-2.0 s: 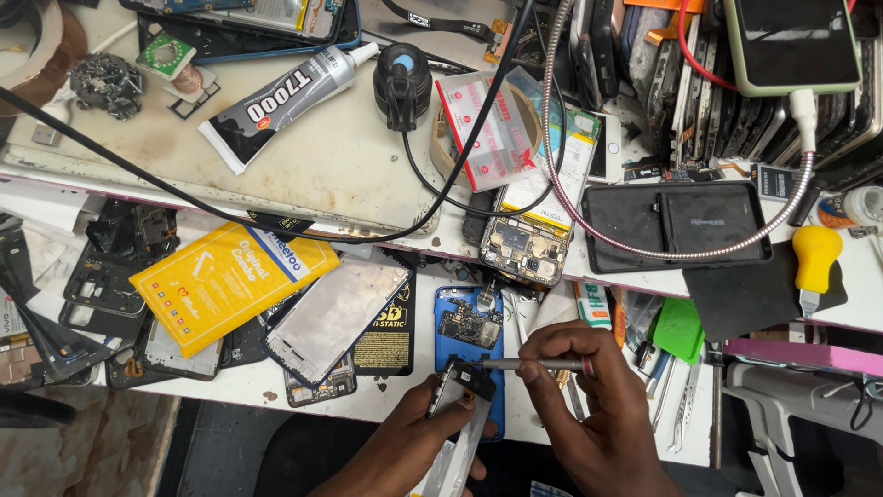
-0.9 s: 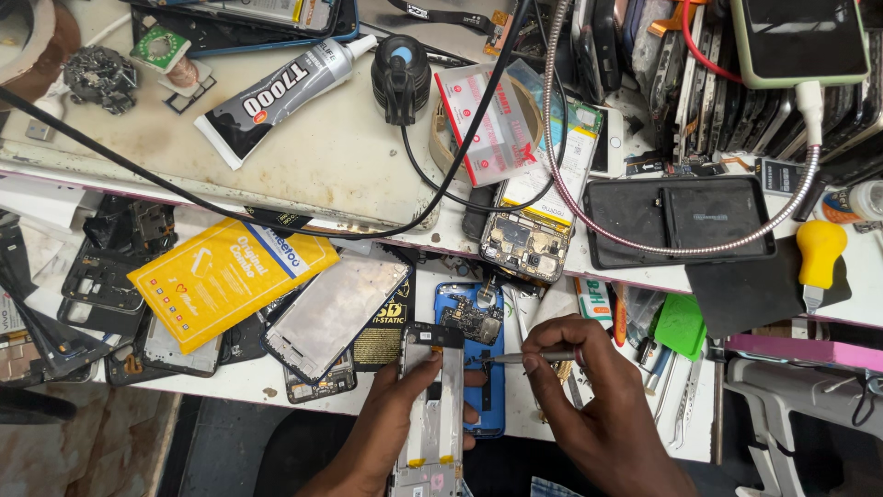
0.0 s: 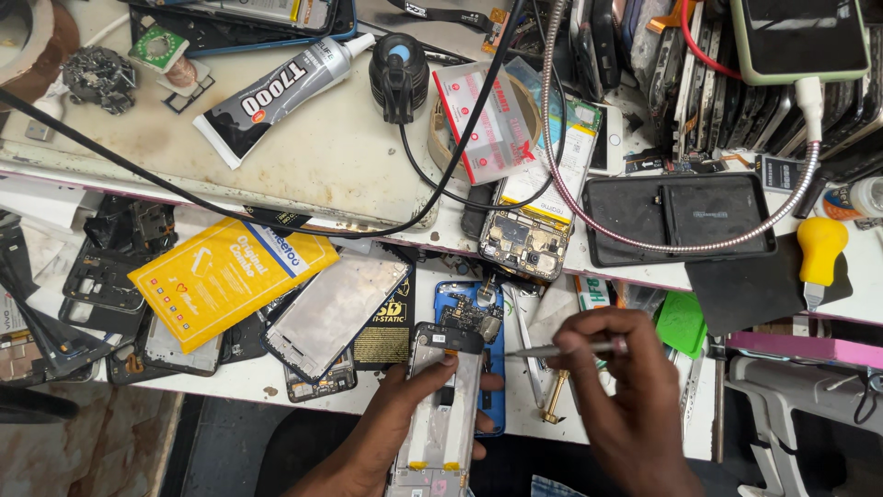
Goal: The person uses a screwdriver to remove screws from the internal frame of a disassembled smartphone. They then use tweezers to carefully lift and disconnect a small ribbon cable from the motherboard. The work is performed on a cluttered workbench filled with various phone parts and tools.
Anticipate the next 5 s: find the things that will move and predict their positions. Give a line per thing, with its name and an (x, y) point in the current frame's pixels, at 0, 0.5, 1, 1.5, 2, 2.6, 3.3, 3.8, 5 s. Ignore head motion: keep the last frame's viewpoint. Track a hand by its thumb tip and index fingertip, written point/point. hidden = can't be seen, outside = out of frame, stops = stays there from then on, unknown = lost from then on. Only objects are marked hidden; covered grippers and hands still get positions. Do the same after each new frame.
silver smartphone internal frame: (439, 414) (461, 434) (480, 445) (486, 456) (501, 463) (468, 441) (461, 435) (458, 428) (414, 404)
silver precision screwdriver: (563, 349) (577, 387) (602, 345) (592, 352) (593, 358) (635, 387) (599, 340) (617, 368) (555, 409)
black plastic speaker cover: (450, 338) (478, 370) (500, 402) (508, 427) (518, 444) (478, 373) (469, 361) (463, 354) (415, 371)
left hand: (452, 357)/(478, 359) (482, 391)/(507, 394) (505, 432)/(523, 419) (515, 444)/(533, 433) (519, 468)/(532, 439) (482, 383)/(512, 404) (472, 376)/(505, 385) (469, 366)/(498, 374) (426, 378)/(421, 365)
right hand: (566, 344)/(575, 332) (539, 391)/(537, 358) (603, 341)/(629, 277) (583, 346)/(608, 276) (590, 340)/(592, 269) (607, 366)/(689, 351) (606, 323)/(635, 307) (601, 349)/(664, 346) (546, 388)/(588, 385)

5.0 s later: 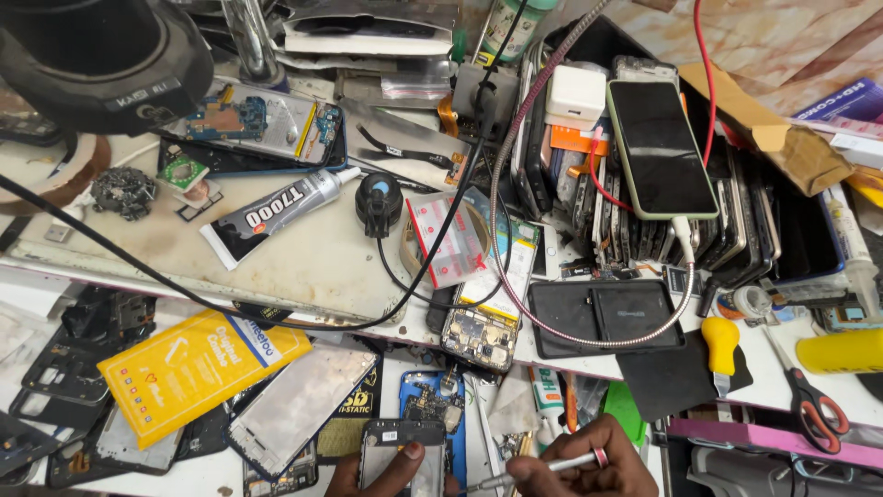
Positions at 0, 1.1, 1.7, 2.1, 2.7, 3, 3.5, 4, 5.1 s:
silver smartphone internal frame: (403, 467) (433, 471) (431, 475) (429, 477) (425, 475) (435, 480) outside outside (393, 457)
silver precision screwdriver: (538, 471) (474, 450) (465, 453) (457, 453) (455, 448) (468, 432) (473, 445) (479, 461) (515, 424)
black plastic speaker cover: (406, 432) (429, 394) (428, 395) (424, 395) (423, 391) (432, 401) (468, 435) (461, 427) (476, 433)
left hand: (416, 439)/(411, 427) (432, 418)/(434, 412) (432, 418)/(432, 413) (430, 419)/(439, 421) (431, 413)/(440, 419) (430, 412)/(448, 424) (473, 486)/(484, 460) (471, 492)/(475, 462) (407, 405)/(420, 394)
right hand: (530, 449)/(568, 446) (484, 466)/(479, 440) (471, 463)/(459, 458) (463, 465)/(451, 450) (466, 459)/(451, 456) (477, 443)/(460, 441) (469, 459)/(474, 405) (485, 463)/(462, 419) (476, 435)/(478, 432)

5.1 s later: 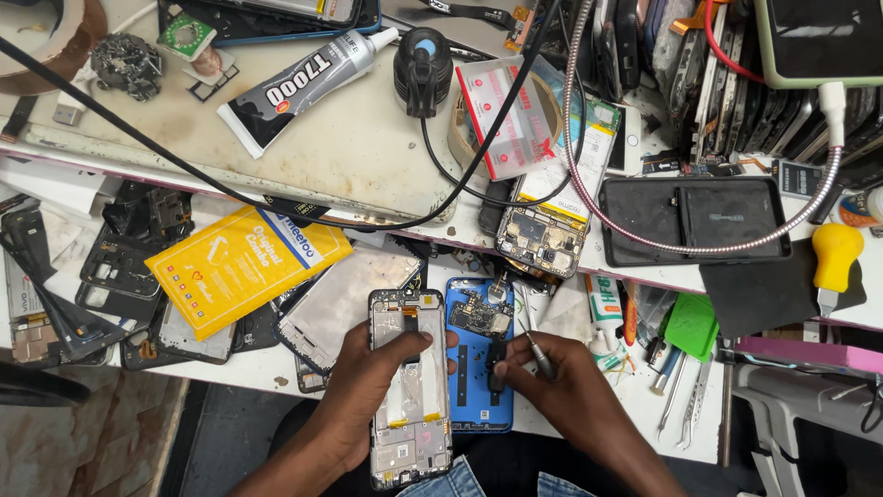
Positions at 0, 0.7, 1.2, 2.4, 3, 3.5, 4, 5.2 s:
silver smartphone internal frame: (410, 388) (409, 391) (410, 394) (425, 404) (426, 406) (425, 404) (425, 404) (429, 398)
silver precision screwdriver: (539, 358) (496, 356) (531, 349) (526, 350) (530, 352) (544, 343) (545, 339) (522, 352)
black plastic speaker cover: (497, 366) (460, 371) (492, 370) (496, 361) (507, 359) (520, 360) (516, 344) hidden
small charging circuit board: (402, 300) (405, 302) (410, 308) (431, 320) (432, 320) (432, 318) (432, 318) (429, 307)
left hand: (424, 337)/(438, 326) (426, 340)/(441, 330) (433, 342)/(446, 337) (450, 358)/(459, 353) (448, 358)/(456, 353) (447, 357)/(453, 349) (447, 357)/(454, 350) (453, 349)/(466, 343)
right hand: (498, 368)/(499, 365) (466, 379)/(469, 346) (495, 374)/(507, 351) (504, 345)/(503, 349) (510, 354)/(511, 355) (524, 347)/(524, 346) (521, 334)/(523, 335) (489, 367)/(497, 344)

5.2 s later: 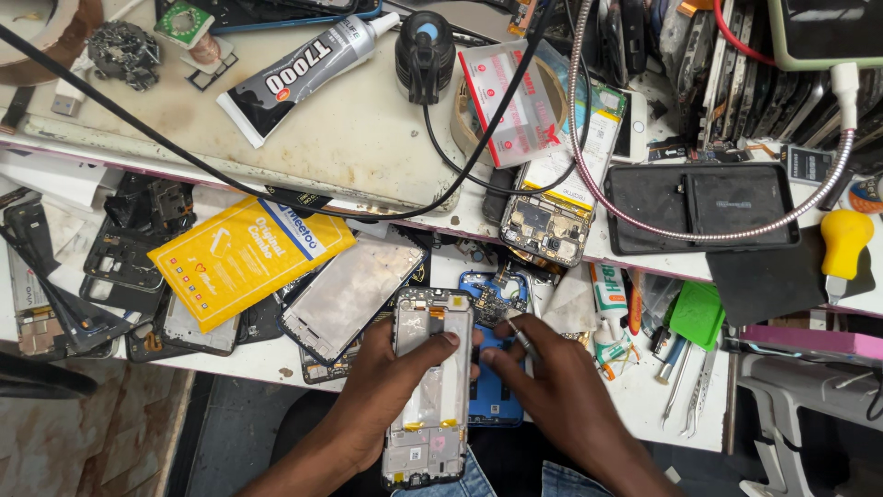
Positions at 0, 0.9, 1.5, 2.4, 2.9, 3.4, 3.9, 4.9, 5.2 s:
silver smartphone internal frame: (430, 388) (449, 409) (449, 410) (455, 417) (465, 408) (477, 431) (457, 419) (464, 422) (467, 422)
silver precision screwdriver: (524, 341) (541, 367) (543, 371) (540, 366) (508, 364) (523, 384) (556, 362) (556, 361) (538, 358)
small charging circuit board: (430, 297) (454, 327) (458, 332) (467, 338) (478, 352) (490, 375) (475, 344) stops
left hand: (454, 338)/(467, 333) (470, 336)/(491, 360) (471, 346)/(488, 361) (474, 350)/(486, 358) (485, 366)/(490, 356) (502, 399)/(504, 385) (469, 358)/(492, 354) (478, 363)/(494, 359) (477, 366)/(498, 357)
right hand: (492, 357)/(499, 333) (520, 367)/(516, 352) (511, 366)/(513, 362) (523, 370)/(518, 352) (526, 373)/(519, 359) (540, 392)/(531, 382) (541, 367)/(537, 355) (530, 363)/(527, 355) (533, 362)/(535, 358)

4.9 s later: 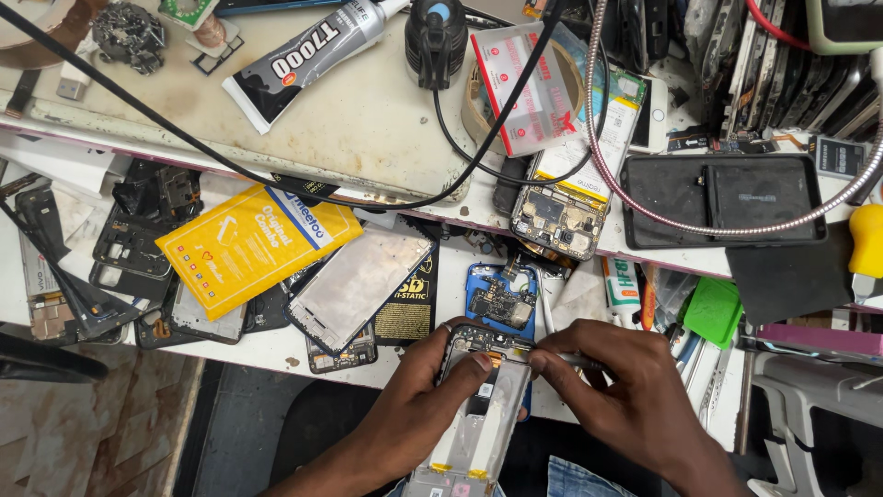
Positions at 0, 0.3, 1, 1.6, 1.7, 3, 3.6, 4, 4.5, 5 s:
silver smartphone internal frame: (473, 418) (476, 419) (472, 420) (490, 409) (490, 407) (467, 420) (478, 428) (483, 429) (489, 426) (496, 424)
silver precision screwdriver: (568, 359) (550, 355) (514, 362) (514, 370) (516, 371) (555, 377) (556, 379) stops
small charging circuit board: (487, 341) (491, 343) (493, 350) (497, 339) (497, 334) (490, 343) (493, 349) (497, 353) (504, 349) (504, 343)
left hand: (489, 359)/(504, 355) (488, 362)/(509, 353) (491, 359)/(507, 353) (487, 354)/(505, 341) (485, 351)/(505, 342) (494, 359)/(504, 345) (490, 356)/(513, 348) (483, 365)/(521, 346) (486, 359)/(508, 348) (483, 355)/(513, 345)
right hand: (541, 360)/(539, 352) (545, 360)/(547, 355) (530, 378)/(532, 364) (517, 383)/(520, 372) (510, 382)/(516, 375) (522, 375)/(522, 356) (531, 379)/(532, 362) (533, 385)/(534, 370) (528, 387)/(529, 368) (530, 379)/(538, 376)

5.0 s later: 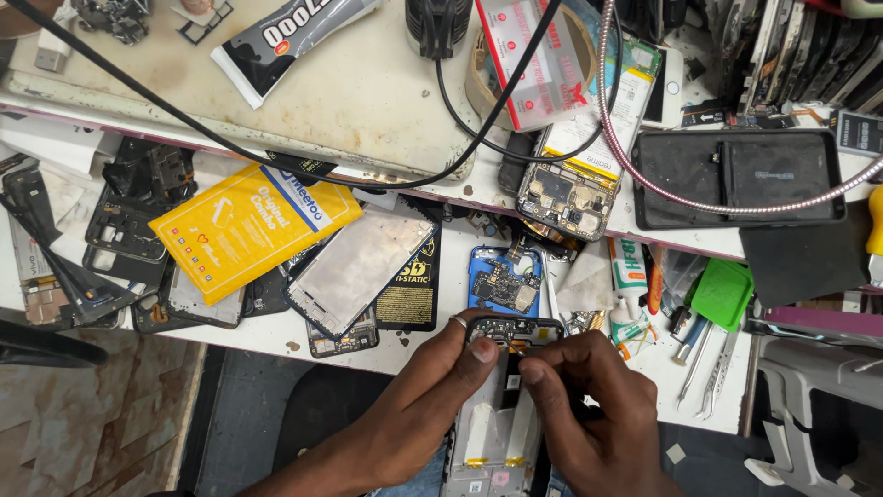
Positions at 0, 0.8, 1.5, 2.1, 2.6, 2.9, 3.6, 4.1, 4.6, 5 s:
silver smartphone internal frame: (499, 411) (488, 411) (473, 432) (470, 434) (471, 423) (442, 378) (438, 358) (474, 390) stops
silver precision screwdriver: (559, 373) (560, 347) (499, 380) (495, 377) (533, 359) (617, 303) (576, 308) (589, 364) stops
left hand: (485, 341)/(517, 331) (455, 311)/(524, 333) (454, 305)/(515, 322) (451, 301)/(524, 332) (452, 295)/(531, 364) (419, 271)/(490, 325) (394, 255)/(481, 293) (445, 301)/(508, 286) (449, 302)/(515, 291) (449, 303)/(513, 291)
right hand: (534, 365)/(542, 363) (530, 363)/(535, 322) (507, 389)/(491, 368) (518, 394)/(489, 359) (549, 363)/(529, 338) (589, 308)/(589, 298) (583, 337)/(577, 303) (568, 358)/(571, 331) (563, 364)/(564, 339) (564, 364)/(563, 339)

